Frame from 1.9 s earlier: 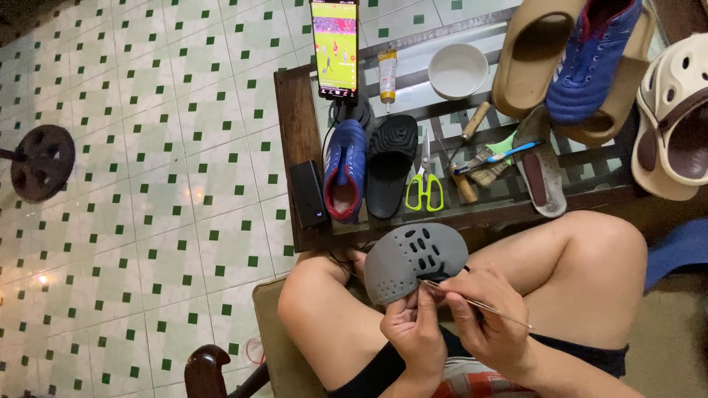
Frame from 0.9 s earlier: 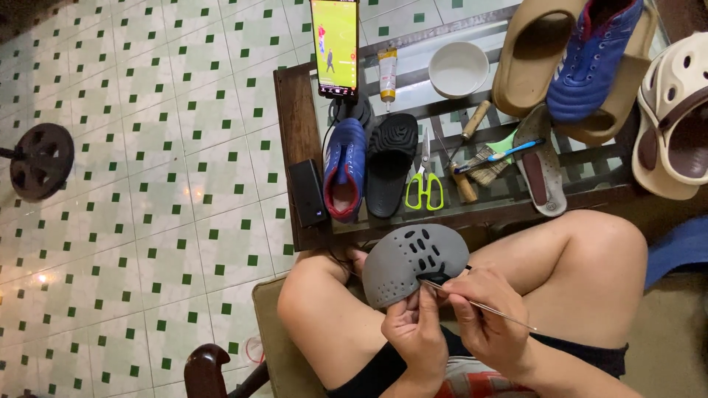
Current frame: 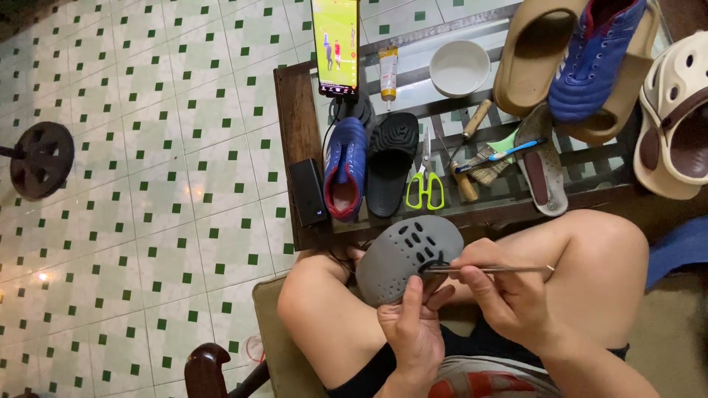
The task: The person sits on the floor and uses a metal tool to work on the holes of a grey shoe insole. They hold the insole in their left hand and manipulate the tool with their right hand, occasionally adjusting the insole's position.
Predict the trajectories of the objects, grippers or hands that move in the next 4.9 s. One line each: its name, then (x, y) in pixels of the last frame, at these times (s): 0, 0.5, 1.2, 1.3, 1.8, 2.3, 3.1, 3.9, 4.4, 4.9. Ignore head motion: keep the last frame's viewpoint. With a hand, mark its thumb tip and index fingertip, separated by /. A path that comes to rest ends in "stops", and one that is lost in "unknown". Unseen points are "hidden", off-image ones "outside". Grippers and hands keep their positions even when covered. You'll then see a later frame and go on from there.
metal tweezers: (488, 269) (492, 292) (492, 291) (491, 291) (484, 287) (495, 291) (494, 292) (495, 296) stops
left hand: (415, 279)/(430, 269) (413, 280)/(422, 263) (420, 286)/(435, 275) (419, 288)/(434, 278) (420, 287)/(433, 275) (417, 283)/(438, 282) (421, 286)/(442, 279) (417, 284)/(442, 285) (420, 285)/(440, 277) (420, 288)/(441, 284)
right hand: (468, 273)/(457, 261) (472, 289)/(460, 276) (471, 289)/(458, 279) (469, 289)/(459, 280) (457, 288)/(450, 278) (479, 288)/(467, 276) (475, 289)/(464, 278) (478, 295)/(464, 281) (477, 291)/(465, 280) (469, 294)/(459, 284)

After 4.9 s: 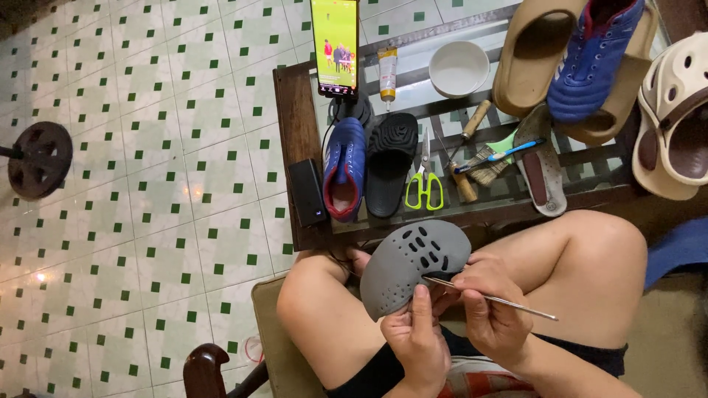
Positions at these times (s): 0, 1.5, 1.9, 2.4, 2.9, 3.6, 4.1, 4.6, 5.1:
metal tweezers: (491, 297) (489, 299) (483, 294) (487, 293) (489, 295) (492, 310) (494, 310) (489, 308) (490, 250)
left hand: (420, 288)/(440, 284) (420, 287)/(441, 283) (416, 283)/(430, 278) (417, 281)/(438, 290) (419, 282)/(438, 279) (416, 285)/(437, 287) (420, 288)/(436, 286) (421, 290)/(437, 288) (423, 301)/(398, 263)
right hand: (469, 294)/(459, 283) (469, 296)/(458, 286) (462, 290)/(452, 280) (471, 290)/(458, 278) (471, 291)/(460, 281) (473, 306)/(462, 292) (476, 302)/(465, 291) (470, 302)/(456, 291) (479, 252)/(461, 260)

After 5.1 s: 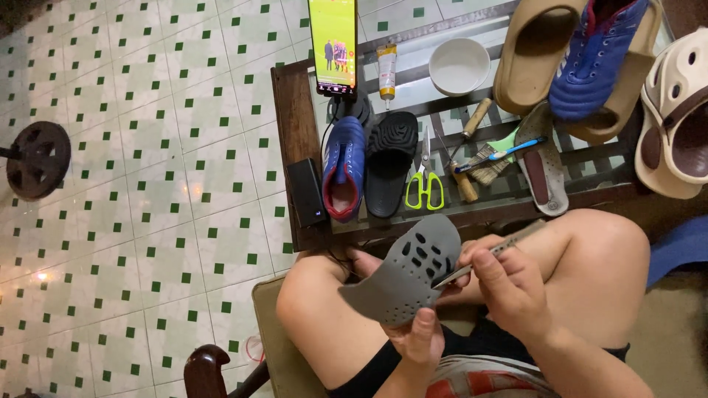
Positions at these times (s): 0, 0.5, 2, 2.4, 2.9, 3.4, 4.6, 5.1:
metal tweezers: (490, 252) (513, 299) (498, 310) (503, 300) (502, 306) stops
left hand: (422, 303)/(397, 265) (407, 284)/(388, 267) (424, 302)/(436, 283) (421, 299)/(414, 272) (422, 300)/(410, 274) (421, 299)/(411, 274) (423, 299)/(422, 275) (420, 299)/(421, 276)
right hand: (479, 254)/(461, 262) (494, 297)/(478, 281) (480, 305)/(465, 294) (486, 298)/(474, 284) (484, 305)/(471, 291) (483, 306)/(472, 293) (476, 307)/(464, 293) (480, 305)/(468, 290)

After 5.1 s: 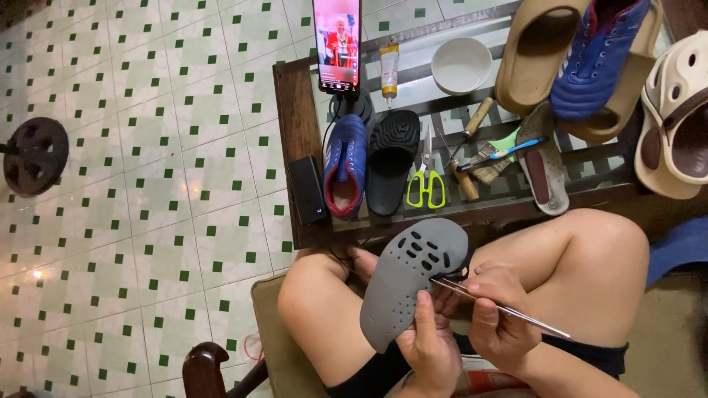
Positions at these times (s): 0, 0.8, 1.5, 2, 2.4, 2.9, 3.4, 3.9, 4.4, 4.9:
right hand: (484, 304)/(471, 288) (483, 307)/(470, 295) (489, 311)/(473, 294) (479, 309)/(467, 295) (476, 309)/(466, 295) (480, 307)/(466, 293) (468, 309)/(456, 295) (480, 314)/(467, 296) (475, 309)/(461, 298) (471, 311)/(456, 297)

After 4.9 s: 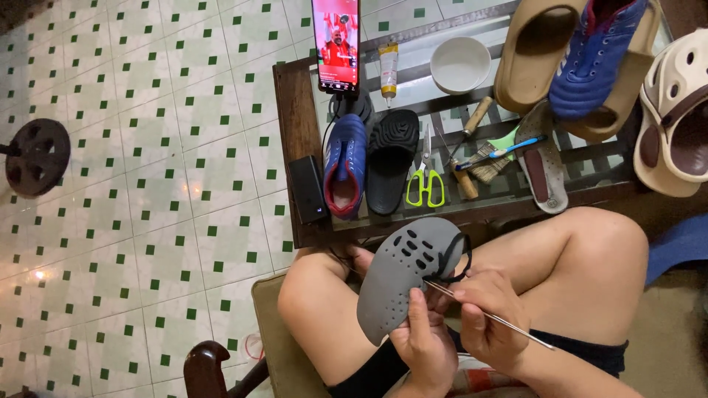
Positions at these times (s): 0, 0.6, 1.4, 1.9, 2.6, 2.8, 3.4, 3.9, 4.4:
left hand: (415, 295)/(414, 272) (414, 297)/(412, 275) (421, 301)/(405, 274) (416, 299)/(404, 275) (420, 303)/(407, 280) (420, 301)/(410, 274) (419, 294)/(427, 276) (420, 298)/(416, 275) (422, 302)/(400, 274)
right hand: (471, 310)/(456, 296) (480, 311)/(466, 296) (472, 311)/(459, 297) (479, 312)/(466, 294) (475, 313)/(463, 301) (470, 308)/(457, 298) (482, 316)/(470, 300) (477, 312)/(465, 301) (474, 311)/(461, 298)

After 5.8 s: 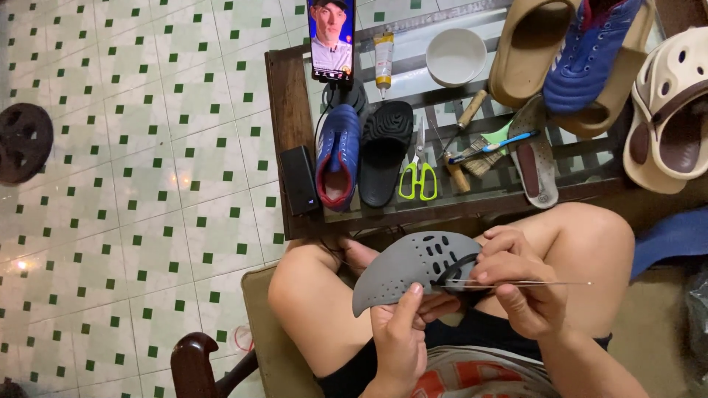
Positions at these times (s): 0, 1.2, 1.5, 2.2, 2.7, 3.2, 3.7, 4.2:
grey perforated insole with black lace: (412, 269) (415, 258) (415, 259) (407, 267) (407, 263) (391, 274) (394, 280) (400, 268)
metal tweezers: (514, 284) (520, 250) (520, 254) (511, 240) (519, 270) (518, 295) (486, 314) hidden
left hand: (418, 283)/(430, 270) (429, 268)/(441, 257) (432, 270)/(444, 259) (429, 277)/(430, 256) (424, 275)/(424, 256) (424, 282)/(412, 263) (430, 284)/(424, 264) (408, 286)/(379, 261)
right hand: (501, 290)/(480, 282) (511, 258)/(485, 257) (511, 263)/(484, 264) (497, 239)/(477, 249) (506, 279)/(482, 273) (502, 292)/(489, 273) (479, 315)/(471, 296) (470, 222)/(454, 227)

